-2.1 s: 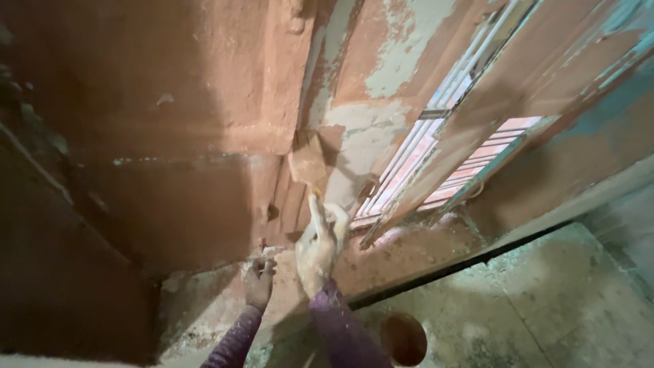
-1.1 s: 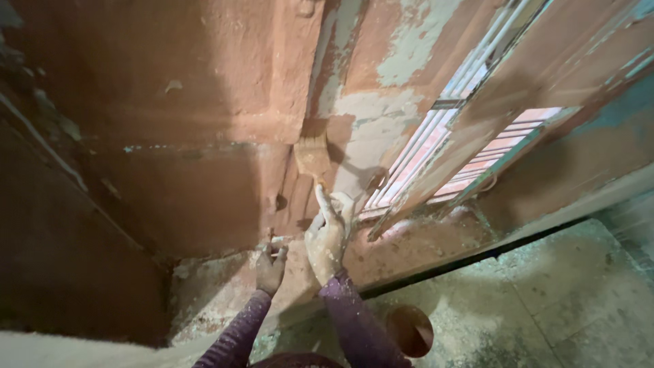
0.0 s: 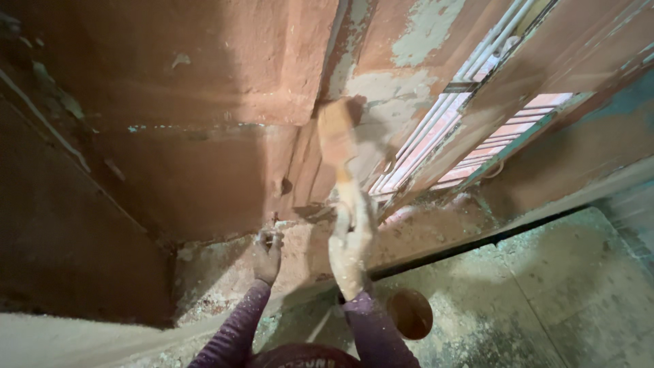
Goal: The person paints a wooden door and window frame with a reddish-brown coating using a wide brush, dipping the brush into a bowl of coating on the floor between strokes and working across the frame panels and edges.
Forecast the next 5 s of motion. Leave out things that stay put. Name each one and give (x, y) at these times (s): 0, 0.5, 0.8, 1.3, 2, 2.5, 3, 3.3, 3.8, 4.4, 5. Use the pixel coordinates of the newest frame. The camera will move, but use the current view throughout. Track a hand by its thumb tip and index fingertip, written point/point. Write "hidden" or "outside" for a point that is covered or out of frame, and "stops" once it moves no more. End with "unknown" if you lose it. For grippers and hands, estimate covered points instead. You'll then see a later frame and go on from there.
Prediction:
wide paint brush: (338, 143) (321, 167) (306, 186) (349, 153) (325, 221) (326, 199) (342, 169) (337, 197) (328, 205) (350, 172) (360, 137)
left hand: (278, 235)/(278, 237) (285, 240)/(285, 241) (284, 242)/(284, 243) (290, 244)/(291, 245) (293, 233)/(292, 232) (295, 232)/(293, 235) (294, 236)/(294, 237) (293, 233)/(294, 235) (307, 222)/(298, 206) (298, 198)/(293, 186) (296, 210)/(294, 203)
right hand: (338, 217)/(342, 187) (334, 213)/(332, 189) (324, 228)/(322, 208) (351, 208)/(356, 196) (325, 235)/(331, 225) (329, 222)/(334, 212) (344, 217)/(347, 205) (337, 219)/(341, 208) (330, 223)/(334, 216) (353, 215)/(353, 204) (355, 179)/(348, 170)

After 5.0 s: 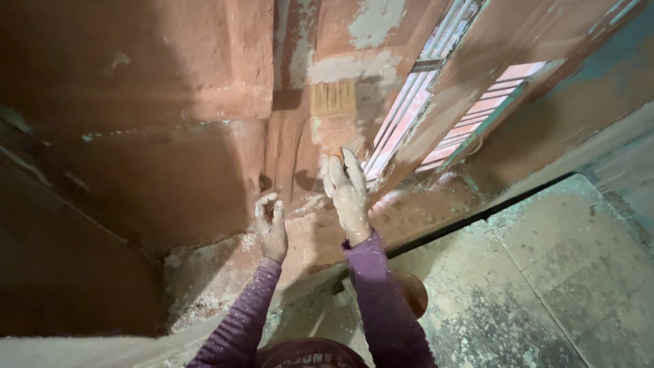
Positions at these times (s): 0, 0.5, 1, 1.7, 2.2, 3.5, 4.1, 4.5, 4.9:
wide paint brush: (333, 125) (318, 154) (318, 183) (328, 147) (311, 220) (314, 172) (321, 163) (308, 216) (327, 129)
left hand: (279, 205)/(276, 198) (274, 204)/(271, 198) (273, 200)/(271, 198) (263, 203)/(263, 205) (267, 197)/(267, 199) (269, 198)/(270, 199) (263, 199)/(267, 201) (268, 198)/(272, 201) (276, 202)/(278, 206)
right hand: (332, 168)/(326, 159) (323, 179)/(322, 185) (315, 191)/(318, 194) (327, 175)/(330, 176) (306, 204)/(309, 207) (316, 184)/(316, 187) (320, 177)/(318, 185) (305, 195)/(306, 200) (326, 166)/(324, 169)

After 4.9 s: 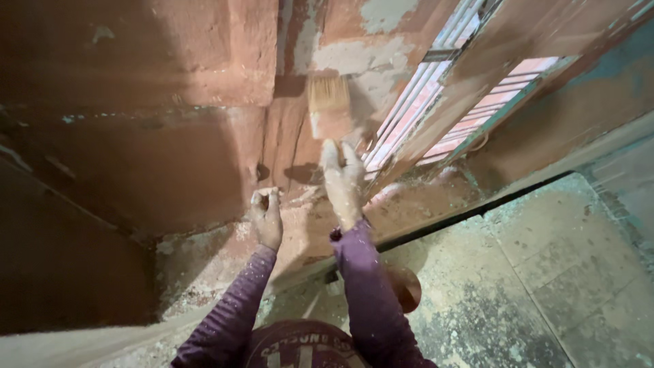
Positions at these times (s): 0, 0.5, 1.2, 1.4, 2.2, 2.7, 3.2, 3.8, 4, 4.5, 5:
wide paint brush: (330, 118) (337, 110) (321, 137) (300, 210) (313, 180) (299, 210) (305, 200) (300, 207) (314, 151) (300, 210) (303, 193)
left hand: (273, 192)/(275, 196) (274, 192)/(276, 195) (267, 196)/(269, 202) (261, 198)/(264, 202) (265, 193)/(269, 197) (271, 194)/(274, 197) (272, 195)/(275, 200) (262, 195)/(265, 201) (254, 191)/(257, 199) (257, 192)/(260, 200) (267, 198)/(269, 205)
right hand: (327, 156)/(325, 159) (332, 147)/(328, 153) (319, 165)/(318, 173) (299, 192)/(300, 199) (325, 178)/(322, 177) (303, 179)/(305, 180) (306, 178)/(308, 184) (301, 186)/(306, 191) (316, 173)/(317, 181) (301, 199)/(304, 207) (326, 184)/(318, 168)

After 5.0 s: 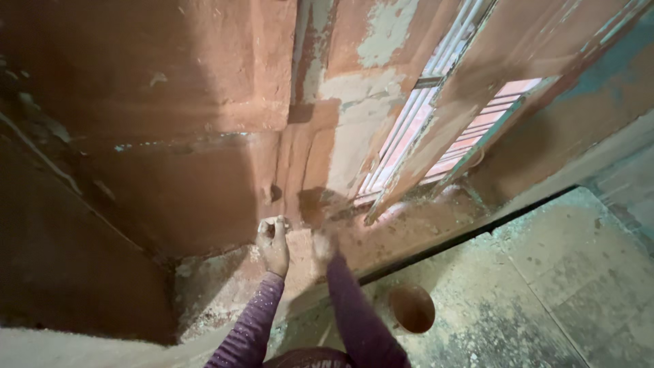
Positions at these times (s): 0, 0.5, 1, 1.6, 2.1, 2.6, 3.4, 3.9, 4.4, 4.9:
wide paint brush: (313, 215) (328, 162) (340, 131) (341, 139) (320, 182) (323, 240) (400, 313) (415, 327) (410, 322) (404, 320)
left hand: (279, 220)/(281, 226) (284, 223)/(288, 227) (284, 218)/(288, 221) (282, 216)/(286, 220) (280, 209)/(283, 213) (296, 213)/(297, 219) (386, 311)/(381, 313) (401, 330)/(388, 329) (404, 321)/(394, 321) (384, 296)/(391, 289)
right hand: (334, 205)/(325, 190) (327, 186)/(325, 191) (338, 164)/(335, 170) (338, 169)/(337, 173) (325, 192)/(328, 195) (324, 230)/(329, 234) (394, 321)/(395, 319) (417, 338)/(422, 337) (414, 320)/(410, 320) (410, 310)/(407, 309)

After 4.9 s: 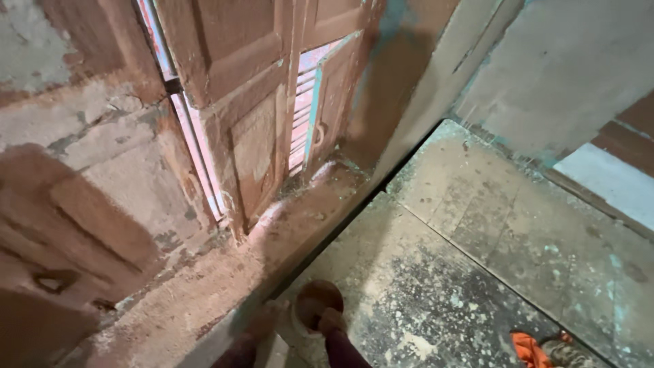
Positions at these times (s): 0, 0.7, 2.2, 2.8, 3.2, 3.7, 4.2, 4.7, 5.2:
wide paint brush: (318, 318) (321, 309) (328, 336) (326, 337) (326, 343) (332, 332) (336, 341) (318, 315) (259, 290)
left hand: (286, 306)/(292, 295) (296, 342)/(298, 336) (307, 344)/(307, 323) (283, 321)/(274, 305) (286, 335)/(283, 313) (308, 347)/(298, 323) (320, 352)/(311, 329) (319, 334)/(313, 333) (250, 322)/(260, 316)
right hand: (319, 305)/(318, 304) (314, 314)/(312, 313) outside/(333, 342) outside/(331, 348) outside/(334, 361) (346, 337)/(340, 345) (345, 356)/outside outside/(326, 354) (253, 332)/(248, 322)

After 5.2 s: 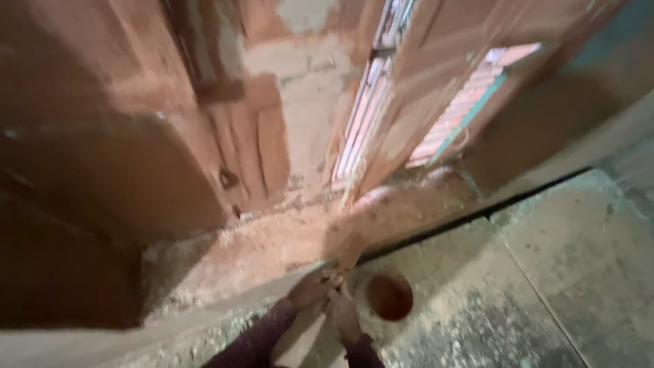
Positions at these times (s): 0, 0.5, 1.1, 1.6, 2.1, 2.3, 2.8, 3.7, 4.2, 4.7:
wide paint brush: (348, 258) (321, 127) (332, 124) (313, 135) (305, 162) (318, 104) (313, 128) (311, 161) (320, 133) (319, 121)
left hand: (335, 281)/(342, 281) (291, 173)/(283, 143) (292, 187)/(281, 147) (293, 194)/(275, 158) (289, 215)/(266, 178) (292, 218)/(269, 182) (295, 217)/(270, 180) (295, 211)/(271, 177) (298, 215)/(278, 183) (298, 217)/(280, 187)
right hand: (333, 290)/(329, 279) (320, 167)/(331, 153) (333, 166)/(341, 159) (322, 170)/(333, 155) (311, 186)/(317, 166) (324, 157)/(330, 135) (315, 155)/(322, 134) (317, 192)/(321, 175) (323, 178)/(328, 160) (323, 173)/(329, 154)

